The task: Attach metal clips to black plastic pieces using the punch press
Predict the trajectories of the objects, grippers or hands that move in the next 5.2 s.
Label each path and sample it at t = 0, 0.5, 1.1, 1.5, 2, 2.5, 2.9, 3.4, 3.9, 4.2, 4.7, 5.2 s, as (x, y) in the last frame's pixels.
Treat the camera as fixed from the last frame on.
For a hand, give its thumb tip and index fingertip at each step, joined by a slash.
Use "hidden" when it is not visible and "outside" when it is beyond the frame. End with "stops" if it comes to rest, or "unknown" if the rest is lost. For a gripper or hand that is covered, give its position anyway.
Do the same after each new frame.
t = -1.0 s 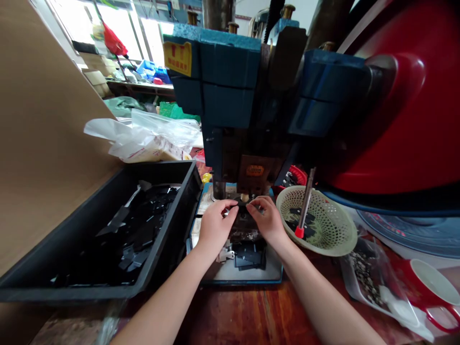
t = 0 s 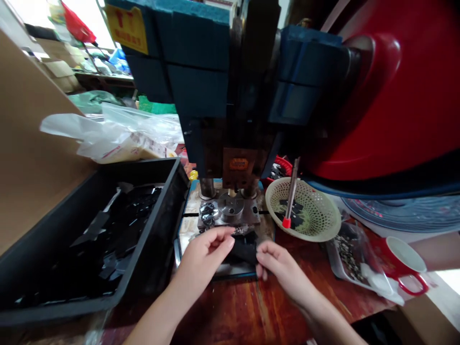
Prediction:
black plastic piece: hidden hidden (242, 251) (237, 245) (233, 207) (232, 198) (231, 203) stops
left hand: (232, 237)/(232, 230) (231, 251)/(233, 245) (218, 264)/(223, 256) (227, 261)/(232, 246) (227, 210)/(227, 207) (224, 199)/(227, 194) (209, 226)/(213, 221) (199, 283)/(202, 262) (250, 274)/(254, 248) (250, 273)/(253, 248) (218, 269)/(223, 256) (200, 279)/(202, 267)
right hand: (258, 254)/(261, 263) (321, 255)/(324, 256) (267, 263)/(263, 250) (248, 259)/(244, 246) (242, 209)/(239, 208) (235, 199)/(235, 195) (259, 222)/(254, 221) (263, 248)/(260, 234) (262, 250)/(255, 238) (262, 254)/(257, 239) (274, 267)/(266, 253) (269, 275)/(261, 260)

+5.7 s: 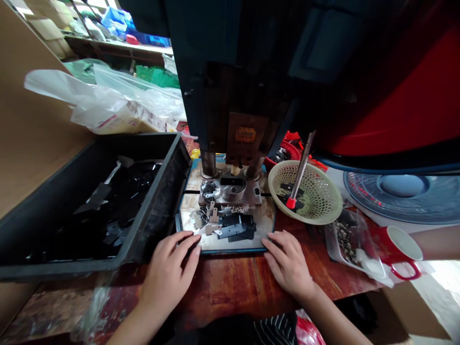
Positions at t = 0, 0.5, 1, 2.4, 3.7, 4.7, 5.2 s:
small metal clip: hidden hidden (202, 234) (218, 180) (222, 179) hidden hidden
left hand: (196, 250)/(199, 237) (195, 248)/(198, 235) (197, 242)/(197, 231) (216, 177)/(216, 175) (222, 179)/(225, 176) (212, 180)/(215, 176) (198, 212)/(202, 206)
right hand: (269, 254)/(262, 242) (268, 252)/(263, 242) (272, 253)/(267, 249) (230, 191)/(229, 182) (231, 193)/(230, 182) (283, 199)/(268, 196) (294, 201)/(272, 206)

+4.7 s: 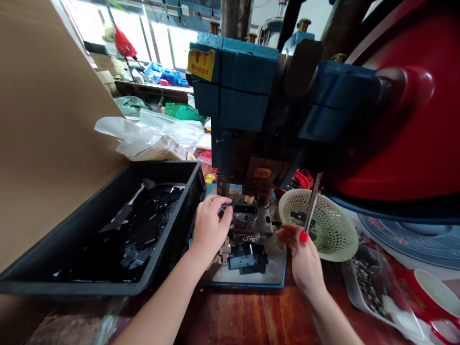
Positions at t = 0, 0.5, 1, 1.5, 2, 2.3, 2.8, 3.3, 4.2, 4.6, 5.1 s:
black plastic piece: (245, 209) (245, 209) (256, 206) hidden hidden hidden hidden hidden hidden hidden hidden
black plastic piece: hidden hidden hidden hidden hidden hidden hidden hidden hidden (241, 253) (247, 262)
left hand: (228, 207)/(231, 203) (215, 238)/(218, 232) (220, 263)/(224, 259) (228, 249)/(229, 236) (218, 259)/(220, 248) (227, 257)/(230, 248) (245, 243)/(249, 245) (242, 237)/(241, 241) (225, 251)/(227, 254) (228, 276)/(232, 278) (249, 282)/(255, 287)
right hand: (296, 230)/(280, 226) (307, 233)/(285, 236) (268, 210)/(269, 214) (276, 242)/(271, 241) (255, 241)/(253, 243) (257, 238)/(254, 241) (253, 243)/(249, 244) (252, 231)/(246, 230) (249, 248)/(247, 232) (253, 268)/(250, 260) (256, 256)/(250, 261)

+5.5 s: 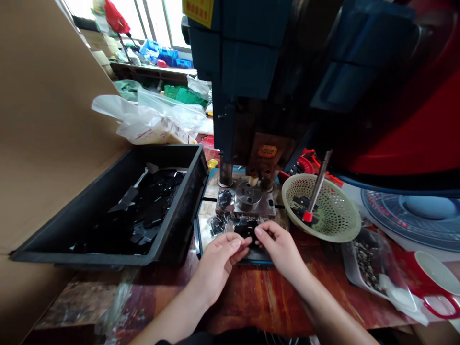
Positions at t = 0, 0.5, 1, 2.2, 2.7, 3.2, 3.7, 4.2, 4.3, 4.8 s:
black plastic piece: (247, 235) (247, 195) (247, 189) (247, 192) (247, 192) (245, 192) (248, 191) stops
small metal clip: hidden hidden hidden (229, 229) (229, 228) (229, 226) (230, 221) (235, 220) (238, 216) (245, 189)
left hand: (243, 240)/(242, 243) (240, 211)/(244, 213) (242, 206)/(246, 208) (232, 231)/(230, 223) (228, 226)/(224, 228) (225, 218)/(222, 223) (223, 217)/(227, 209) (228, 219)/(233, 215) (232, 214)/(236, 213) (244, 187)/(246, 188)
right hand: (256, 229)/(256, 236) (257, 191)/(255, 191) (255, 188)/(252, 187) (254, 239)/(249, 239) (257, 195)/(254, 197) (248, 198)/(247, 191) (247, 208)/(242, 199) (240, 217)/(239, 221) (247, 210)/(243, 214) (262, 197)/(254, 189)

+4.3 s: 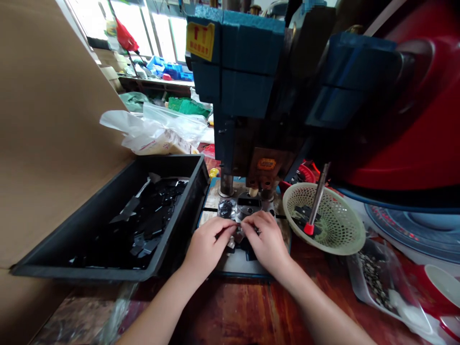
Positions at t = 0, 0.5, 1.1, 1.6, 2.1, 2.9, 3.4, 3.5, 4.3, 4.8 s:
small metal clip: (239, 227) (246, 199) (246, 199) hidden hidden hidden hidden hidden hidden hidden
left hand: (233, 225)/(237, 224) (245, 197)/(247, 198) (243, 197)/(245, 195) (231, 204)/(233, 202) (219, 229)/(223, 224) (246, 250)/(252, 239) (244, 252)/(248, 244) stops
right hand: (248, 221)/(244, 225) (263, 207)/(255, 199) (260, 209)/(249, 202) (319, 229)/(299, 223) (288, 215)/(279, 212) (298, 230)/(296, 230) (261, 231)/(259, 231) (260, 230)/(259, 231) (261, 230)/(260, 231) (265, 231)/(264, 231)

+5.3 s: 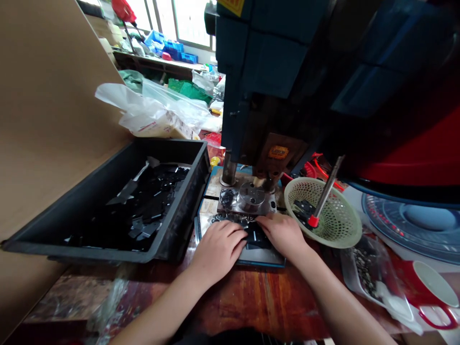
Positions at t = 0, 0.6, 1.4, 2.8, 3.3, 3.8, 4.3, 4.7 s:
black plastic piece: hidden hidden hidden (254, 213) (252, 186) (252, 192) stops
left hand: (244, 241)/(248, 237) (244, 241)/(249, 237) (244, 242)/(248, 236) (244, 215)/(246, 208) (246, 187)/(246, 181) (229, 201)/(232, 197) (228, 242)/(235, 228) (223, 255)/(231, 237)
right hand: (262, 223)/(258, 222) (266, 222)/(264, 222) (263, 203)/(260, 202) (266, 211)/(260, 208) (259, 190)/(257, 187) (269, 201)/(266, 197) (291, 250)/(284, 244) (284, 271)/(278, 260)

